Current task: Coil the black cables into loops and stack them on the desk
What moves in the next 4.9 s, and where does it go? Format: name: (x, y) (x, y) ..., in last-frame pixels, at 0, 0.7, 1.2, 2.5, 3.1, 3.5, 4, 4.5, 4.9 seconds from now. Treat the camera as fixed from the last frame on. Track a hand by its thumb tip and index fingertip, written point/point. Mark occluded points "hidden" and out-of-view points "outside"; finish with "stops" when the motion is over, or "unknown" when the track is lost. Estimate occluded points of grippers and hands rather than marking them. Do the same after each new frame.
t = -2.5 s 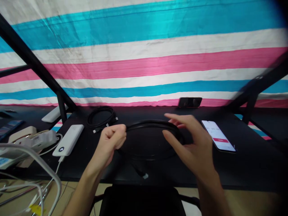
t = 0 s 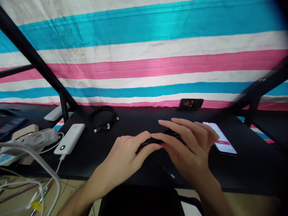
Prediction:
black HDMI cable: (158, 144) (138, 124) (146, 125) (153, 162) (152, 164) (154, 165) (150, 147) (148, 142) (150, 142)
left hand: (158, 143)/(155, 147) (116, 125)/(122, 130) (116, 132)/(125, 137) (138, 139)/(139, 151) (143, 144)/(139, 158) (151, 161)/(147, 166) (123, 142)/(119, 154) (113, 157)/(111, 171) (105, 162)/(114, 166)
right hand: (158, 137)/(153, 133) (219, 140)/(206, 127) (162, 148)/(154, 134) (169, 143)/(162, 131) (158, 151)/(149, 145) (154, 158)/(145, 154) (183, 137)/(169, 141) (181, 136)/(172, 143) (180, 132)/(171, 142)

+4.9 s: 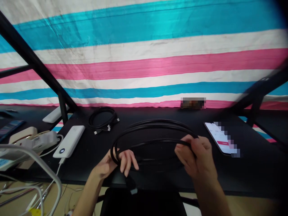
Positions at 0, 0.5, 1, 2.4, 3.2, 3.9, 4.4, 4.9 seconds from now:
black HDMI cable: (154, 147) (159, 152) (159, 156) (158, 133) (152, 128) (152, 125) (150, 117) (149, 117)
left hand: (107, 168)/(116, 172) (137, 156)/(142, 159) (146, 139)/(141, 151) (139, 125)/(132, 140) (149, 132)/(142, 132) (153, 143)/(155, 135) (148, 129)/(146, 122) (110, 122)/(108, 122)
right hand: (187, 137)/(177, 147) (160, 142)/(163, 142) (175, 134)/(159, 138) (171, 133)/(181, 151) (158, 129)/(157, 133) (164, 128)/(167, 137) (168, 127)/(167, 135) (166, 128)/(167, 135)

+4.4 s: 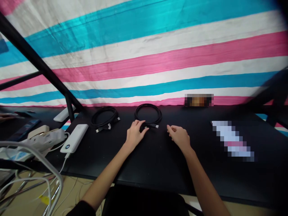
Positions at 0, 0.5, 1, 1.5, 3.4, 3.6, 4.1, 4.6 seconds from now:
black HDMI cable: (104, 116) (104, 116) (104, 117) (71, 110) (139, 126) (150, 131) (163, 138) (171, 138)
left hand: (146, 128)/(145, 121) (111, 120)/(109, 121) (113, 120)/(111, 120) (88, 114)/(87, 116) (81, 135)/(89, 144) (101, 152)/(110, 158) (112, 161)/(125, 168) (142, 157)/(131, 138)

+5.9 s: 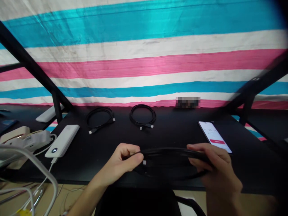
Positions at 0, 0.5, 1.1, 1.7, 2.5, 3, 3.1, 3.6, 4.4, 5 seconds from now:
black HDMI cable: (173, 162) (153, 142) (144, 132) (145, 126) (146, 154) (149, 161) (148, 159) (148, 160) (154, 138) (140, 127)
left hand: (141, 155)/(133, 169) (117, 132)/(110, 150) (111, 125)/(111, 144) (114, 128)/(118, 147) (128, 140)/(134, 146) (143, 153)/(148, 145) (143, 149)/(146, 143) (142, 146)/(136, 157) (149, 152)/(153, 152) (145, 138)/(148, 140)
right hand: (199, 147)/(184, 149) (184, 141)/(183, 153) (178, 136)/(176, 152) (168, 145)/(161, 144) (157, 142)/(159, 152) (151, 153)/(152, 151) (150, 151)/(150, 149) (149, 150)/(147, 149) (189, 134)/(177, 137) (158, 123)/(155, 124)

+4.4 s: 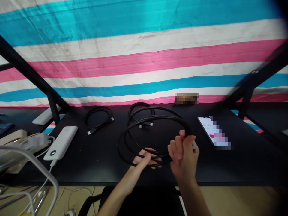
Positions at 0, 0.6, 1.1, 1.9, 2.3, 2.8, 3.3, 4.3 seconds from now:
black HDMI cable: (154, 137) (139, 125) (138, 117) (138, 126) (139, 131) (138, 134) (138, 146) (144, 121)
left hand: (149, 151)/(153, 151) (145, 136)/(147, 139) (122, 116)/(127, 122) (126, 122)/(121, 116) (127, 133)/(122, 124) (126, 133)/(123, 127) (122, 130)/(125, 140) (141, 138)/(134, 128)
right hand: (189, 131)/(176, 135) (157, 121)/(154, 122) (151, 111)/(149, 111) (150, 115)/(146, 117) (147, 118)/(144, 118) (150, 114)/(141, 115) (138, 126)/(138, 130) (157, 114)/(162, 126)

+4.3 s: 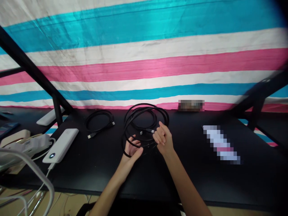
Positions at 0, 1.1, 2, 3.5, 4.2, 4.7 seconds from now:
black HDMI cable: (145, 129) (145, 120) stops
black HDMI cable: (99, 122) (99, 122) (99, 122) (111, 139) (131, 160) (130, 160)
left hand: (141, 147)/(135, 135) (139, 124)/(138, 125) (145, 134)/(145, 124) (121, 148)/(121, 145) (112, 151)/(111, 151) (112, 150)/(108, 147)
right hand: (159, 122)/(164, 135) (151, 123)/(151, 125) (155, 119)/(152, 123) (165, 119)/(164, 118) (145, 130)/(145, 137) (148, 157)/(145, 146)

